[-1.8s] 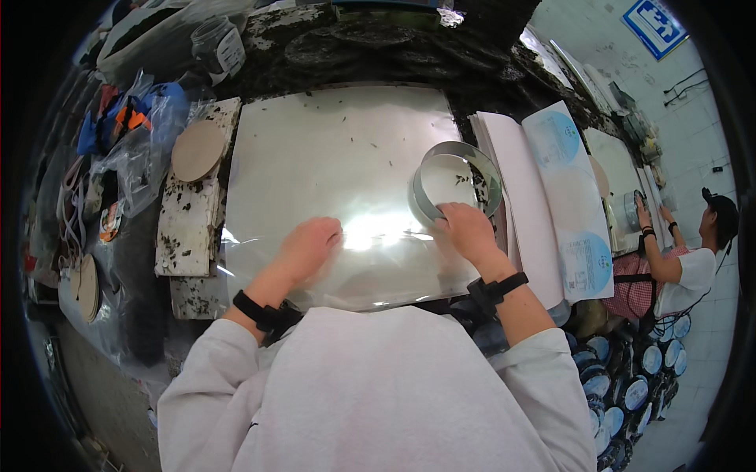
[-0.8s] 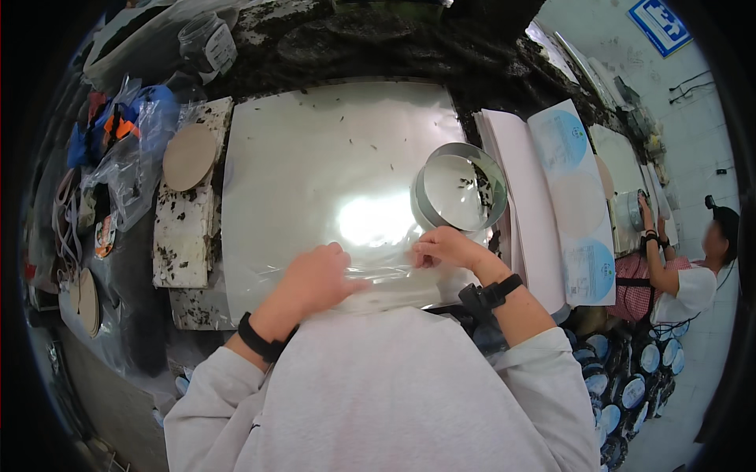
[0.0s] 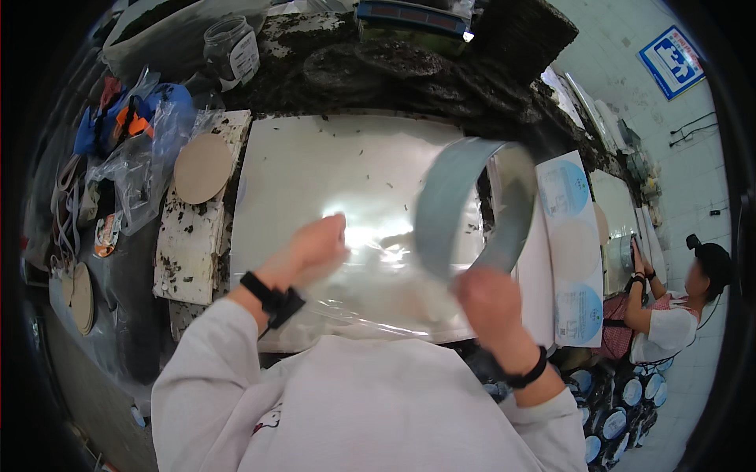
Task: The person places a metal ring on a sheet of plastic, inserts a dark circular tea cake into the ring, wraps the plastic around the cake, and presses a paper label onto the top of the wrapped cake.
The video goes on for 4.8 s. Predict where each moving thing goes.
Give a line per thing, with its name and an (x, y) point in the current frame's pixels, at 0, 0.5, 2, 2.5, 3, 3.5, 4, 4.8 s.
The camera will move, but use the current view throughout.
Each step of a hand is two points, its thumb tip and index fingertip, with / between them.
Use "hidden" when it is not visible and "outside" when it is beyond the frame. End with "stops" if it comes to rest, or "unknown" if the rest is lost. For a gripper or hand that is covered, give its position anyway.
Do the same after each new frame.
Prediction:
metal ring: (475, 212) (378, 195) stops
clear plastic sheet: (372, 260) (362, 234) (380, 218) stops
dark round tea cake: hidden (494, 94) (513, 65) (514, 82) (463, 116) (382, 183) stops
brown cardboard disc: (203, 169) (203, 169) (211, 161) (321, 133) hidden hidden hidden hidden
left hand: (347, 256)/(337, 242) (342, 302)/(347, 292) (221, 198)/(205, 155) (333, 185)/(328, 117) (381, 238)/(379, 207) (343, 170)/(341, 152) (349, 189)/(352, 159) (377, 161)/(392, 140)
right hand: (452, 291)/(452, 285) (389, 310)/(378, 292) (547, 107)/(539, 77) (564, 151)/(548, 112) (471, 180)/(458, 150) (408, 240)/(391, 222) (368, 225)/(371, 196) (355, 226)/(355, 184)

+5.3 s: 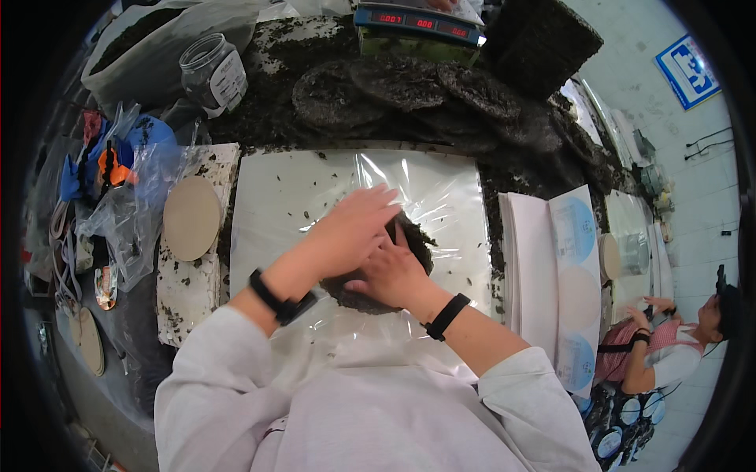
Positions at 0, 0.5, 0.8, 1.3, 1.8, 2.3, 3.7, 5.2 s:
clear plastic sheet: (378, 260) (378, 260) (356, 274) (356, 264) (409, 269) (408, 272) (371, 291) (379, 284)
dark round tea cake: (376, 257) (369, 254) (374, 247) (383, 276) (370, 291) stops
round blue paper label: (573, 229) (573, 229) (573, 229) (573, 229) (573, 229) (573, 229) (573, 229) (500, 273)
left hand: (370, 247)/(386, 229) (340, 292)/(337, 280) (262, 298)/(240, 272) (368, 311)/(325, 248) (380, 285)/(379, 278) (391, 319)/(395, 271) (381, 323)/(372, 275) (385, 308)/(384, 282)
right hand: (346, 287)/(346, 244) (346, 279)/(342, 239) (347, 277)/(345, 236) (362, 313)/(356, 275) (399, 333)/(393, 321) (461, 318)/(472, 298) (366, 299)/(364, 278) (496, 316)/(489, 299)

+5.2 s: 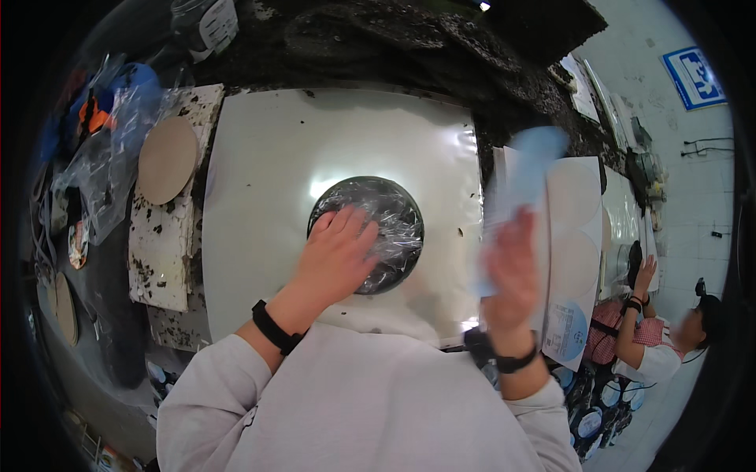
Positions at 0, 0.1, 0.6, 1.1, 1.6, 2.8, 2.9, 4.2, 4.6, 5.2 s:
metal ring: (366, 234) (366, 234) (366, 234) (366, 234) (448, 288) (452, 168) (452, 168) (452, 168) (378, 213) (431, 217)
clear plastic sheet: (369, 234) (362, 198) (371, 209) (379, 220) (387, 231) hidden hidden hidden hidden hidden
dark round tea cake: (367, 235) (365, 216) (373, 232) (372, 239) (387, 231) hidden hidden hidden hidden hidden
round blue paper label: (517, 203) (386, 242) (365, 232) (364, 232) (388, 238) hidden hidden hidden hidden hidden
clear plastic sheet: hidden hidden hidden hidden hidden hidden hidden hidden (351, 220) (345, 248)
dark round tea cake: hidden hidden (476, 39) (476, 39) hidden (478, 39) (480, 42) (566, 93) (529, 70) (529, 70)
left hand: (375, 255)/(376, 227) (382, 255)/(385, 227) (373, 270)/(378, 238) (331, 295)/(323, 240) (346, 245)/(343, 220) (293, 50)/(284, 25) (294, 51)/(286, 29) (410, 59)/(402, 34) (317, 311)/(328, 287) (330, 281)/(327, 276)
right hand: (499, 266)/(494, 245) (405, 281)/(388, 262) (359, 244)/(373, 191) (336, 256)/(332, 212) (364, 252)/(362, 207) (491, 72)/(495, 41) (483, 68)/(485, 40) (558, 132)/(561, 103) (389, 273)/(382, 248) (429, 260)/(432, 259)

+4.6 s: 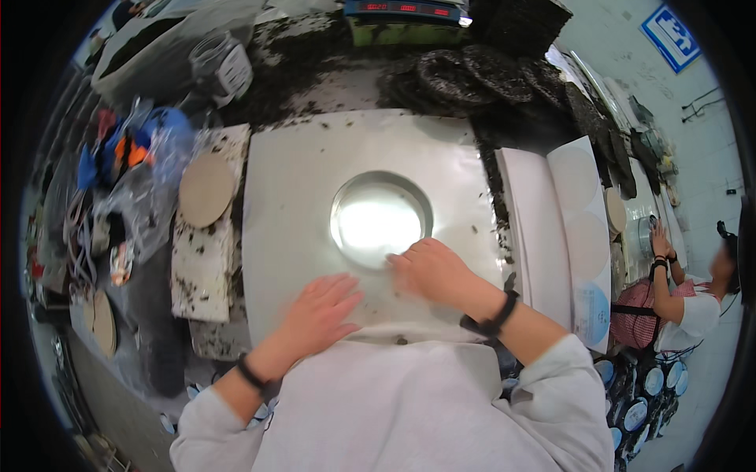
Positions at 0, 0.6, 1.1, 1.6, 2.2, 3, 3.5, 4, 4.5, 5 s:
metal ring: (382, 219) (433, 222) (377, 229) (367, 233) stops
clear plastic sheet: (366, 236) (368, 267) (387, 252) (369, 244) (369, 244) (369, 244) (369, 239) (367, 230) stops
brown cardboard disc: (207, 189) (207, 189) (207, 189) (207, 189) (207, 181) (197, 138) (368, 229) hidden hidden hidden
dark round tea cake: (452, 79) (452, 79) (452, 79) (452, 79) (480, 79) (439, 116) (434, 132) (364, 214) (368, 229) (368, 235)
left hand: (345, 319)/(353, 296) (356, 295)/(353, 291) (353, 258)/(349, 256) (294, 269)/(276, 236) (231, 216)/(206, 185) (218, 168)/(220, 150) (391, 255)/(394, 214) (305, 208)/(299, 187) (336, 227)/(331, 191) (328, 222)/(338, 191)
right hand: (406, 278)/(396, 256) (442, 265)/(444, 264) (384, 303)/(379, 295) (483, 224)/(484, 186) (534, 106)/(520, 75) (518, 164)/(495, 121) (498, 175)/(481, 141) (412, 243)/(385, 225) (365, 252)/(358, 224) (349, 264)/(338, 223)

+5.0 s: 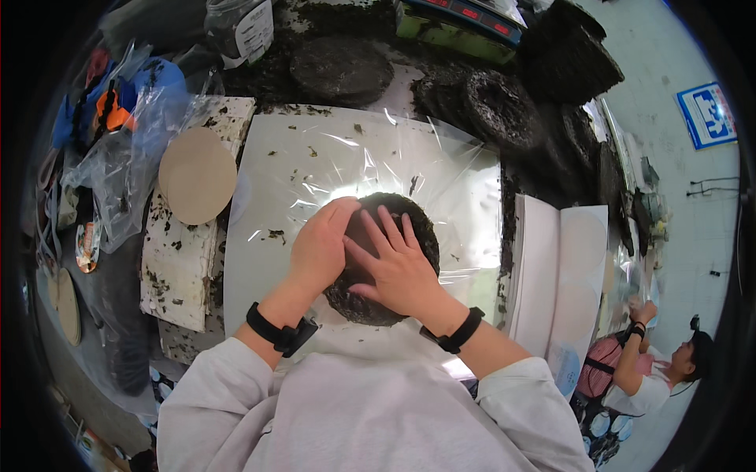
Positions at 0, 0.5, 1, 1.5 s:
clear plastic sheet: (376, 242) (376, 242) (376, 242) (364, 267)
dark round tea cake: (378, 258) (377, 265) (378, 252) (385, 275)
left hand: (336, 235)/(355, 202) (372, 227)/(387, 201) (291, 282)/(282, 265) (319, 313)/(307, 270)
right hand: (353, 289)/(349, 241) (349, 289)/(346, 253) (354, 276)/(346, 240) (367, 299)/(359, 264)

